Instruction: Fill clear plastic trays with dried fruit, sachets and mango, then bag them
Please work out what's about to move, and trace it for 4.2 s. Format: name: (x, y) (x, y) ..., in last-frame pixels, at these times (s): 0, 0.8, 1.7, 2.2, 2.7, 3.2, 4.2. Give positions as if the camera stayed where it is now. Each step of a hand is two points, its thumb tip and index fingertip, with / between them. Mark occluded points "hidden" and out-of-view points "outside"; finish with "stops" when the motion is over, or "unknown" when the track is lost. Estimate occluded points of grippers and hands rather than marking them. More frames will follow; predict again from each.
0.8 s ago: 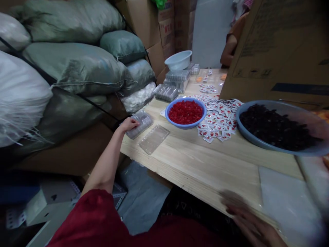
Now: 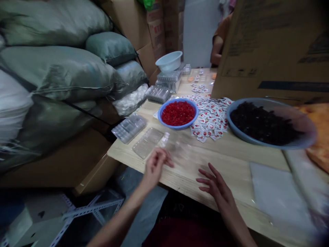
clear plastic compartment tray: (177, 148) (210, 164) stops
left hand: (165, 153)/(166, 156) (182, 123)/(177, 122) (229, 160)/(229, 161) (185, 120)/(185, 118) (182, 114)/(181, 113) (183, 112)/(183, 110) (217, 159)/(219, 159)
right hand: (213, 182)/(210, 167) (264, 180)/(261, 172) (278, 130)/(277, 129) (224, 161)/(218, 161) (314, 171)/(306, 167) outside (227, 167)/(223, 169)

